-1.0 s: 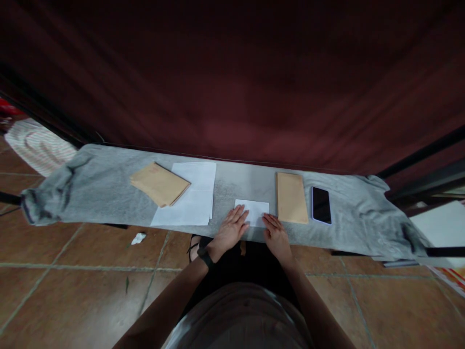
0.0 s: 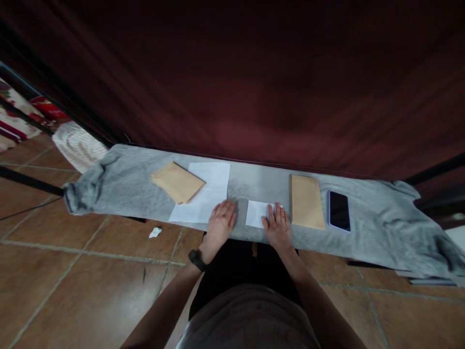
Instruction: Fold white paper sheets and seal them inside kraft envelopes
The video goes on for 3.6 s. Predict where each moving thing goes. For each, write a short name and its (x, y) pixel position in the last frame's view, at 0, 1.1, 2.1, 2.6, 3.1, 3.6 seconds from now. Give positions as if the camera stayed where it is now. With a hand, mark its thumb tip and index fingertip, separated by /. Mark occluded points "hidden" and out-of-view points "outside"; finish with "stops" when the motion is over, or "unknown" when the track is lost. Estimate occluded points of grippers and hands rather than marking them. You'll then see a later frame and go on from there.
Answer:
kraft envelope: (179, 182) hidden (219, 200) (220, 203) (224, 213) (226, 218)
right hand: (264, 219)/(270, 206) (265, 219)/(270, 206) (264, 219)/(270, 206) (264, 219)/(270, 206) (265, 219)/(270, 207) (259, 217)/(257, 207)

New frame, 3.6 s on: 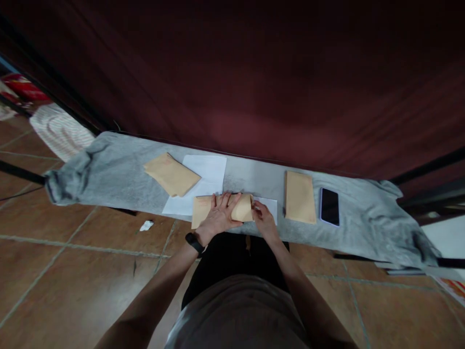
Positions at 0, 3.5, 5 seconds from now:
kraft envelope: (222, 210) (230, 209) (221, 199)
left hand: (241, 224)/(240, 195) (230, 225)/(240, 198) (221, 217)/(224, 189)

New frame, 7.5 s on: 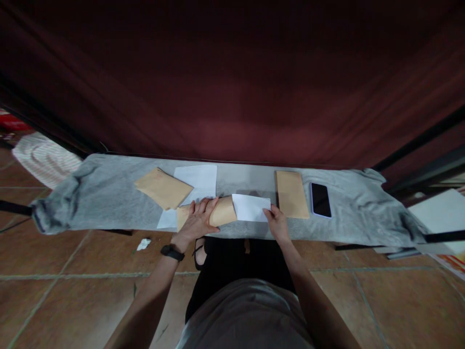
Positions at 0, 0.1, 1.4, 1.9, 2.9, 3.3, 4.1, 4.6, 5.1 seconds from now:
kraft envelope: (207, 214) (207, 214) (225, 215) (228, 214) (231, 214) (234, 213) (249, 195) stops
left hand: (217, 228)/(217, 198) (217, 228)/(217, 198) (233, 232)/(234, 200) (234, 231)/(237, 200) (236, 232)/(241, 201) (236, 231)/(243, 203) (247, 223)/(248, 208) (246, 214)/(236, 201) (241, 215)/(234, 202)
right hand: (265, 210)/(265, 214) (264, 210)/(265, 215) (250, 212)/(246, 218) (252, 215)/(250, 215) (253, 213)/(253, 216) (257, 214)/(256, 215) (256, 217)/(261, 215) (255, 214)/(258, 214) (255, 216)/(258, 216)

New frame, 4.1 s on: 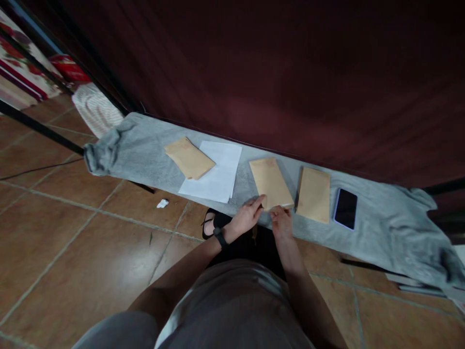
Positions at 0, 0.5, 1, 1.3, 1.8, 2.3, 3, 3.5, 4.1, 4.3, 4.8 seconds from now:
left hand: (263, 210)/(267, 196) (263, 202)/(255, 186) (257, 201)/(252, 186) (252, 201)/(253, 186) (248, 197)/(251, 186) (273, 175)/(275, 166) (272, 188)/(277, 180) (268, 205)/(275, 196) (262, 217)/(270, 203) stops
right hand: (273, 207)/(279, 206) (272, 204)/(275, 204) (272, 205)/(274, 206) (280, 209)/(283, 206) (272, 210)/(267, 201) (271, 210)/(267, 200) (272, 210)/(268, 200) (273, 210)/(268, 200) (266, 184)/(267, 173) (269, 176)/(271, 166) (269, 178)/(271, 167)

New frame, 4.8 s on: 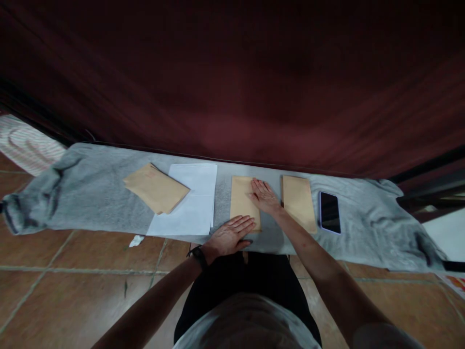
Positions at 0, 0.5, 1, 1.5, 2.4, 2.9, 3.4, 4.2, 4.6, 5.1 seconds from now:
left hand: (250, 244)/(256, 226) (250, 245)/(256, 226) (249, 244)/(255, 228) (254, 210)/(257, 199) (255, 211)/(259, 200) (251, 234)/(255, 218) (241, 238)/(247, 230) (241, 230)/(244, 226) (237, 236)/(245, 228) (237, 242)/(242, 228)
right hand: (251, 195)/(252, 182) (253, 213)/(251, 199) (253, 238)/(250, 221) (254, 241)/(250, 226) (254, 240)/(250, 225) (254, 240)/(251, 224) (257, 237)/(251, 226) (257, 229)/(252, 227) (256, 232)/(251, 223) (249, 244)/(247, 229)

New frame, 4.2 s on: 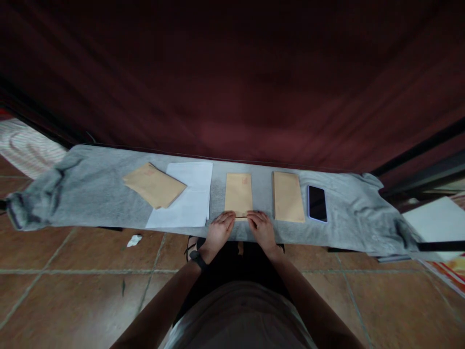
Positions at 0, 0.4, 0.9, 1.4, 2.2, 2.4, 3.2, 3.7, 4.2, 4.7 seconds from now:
left hand: (234, 220)/(238, 217) (231, 227)/(238, 220) (231, 232)/(236, 219) (244, 236)/(246, 220) (233, 237)/(234, 219) (233, 237)/(234, 220) (247, 204)/(245, 191) (252, 188)/(250, 177) (252, 193)/(253, 184) (252, 206)/(254, 195)
right hand: (250, 220)/(244, 219) (248, 222)/(243, 214) (242, 233)/(240, 219) (248, 233)/(245, 219) (239, 234)/(237, 221) (237, 234)/(236, 220) (243, 231)/(241, 219) stops

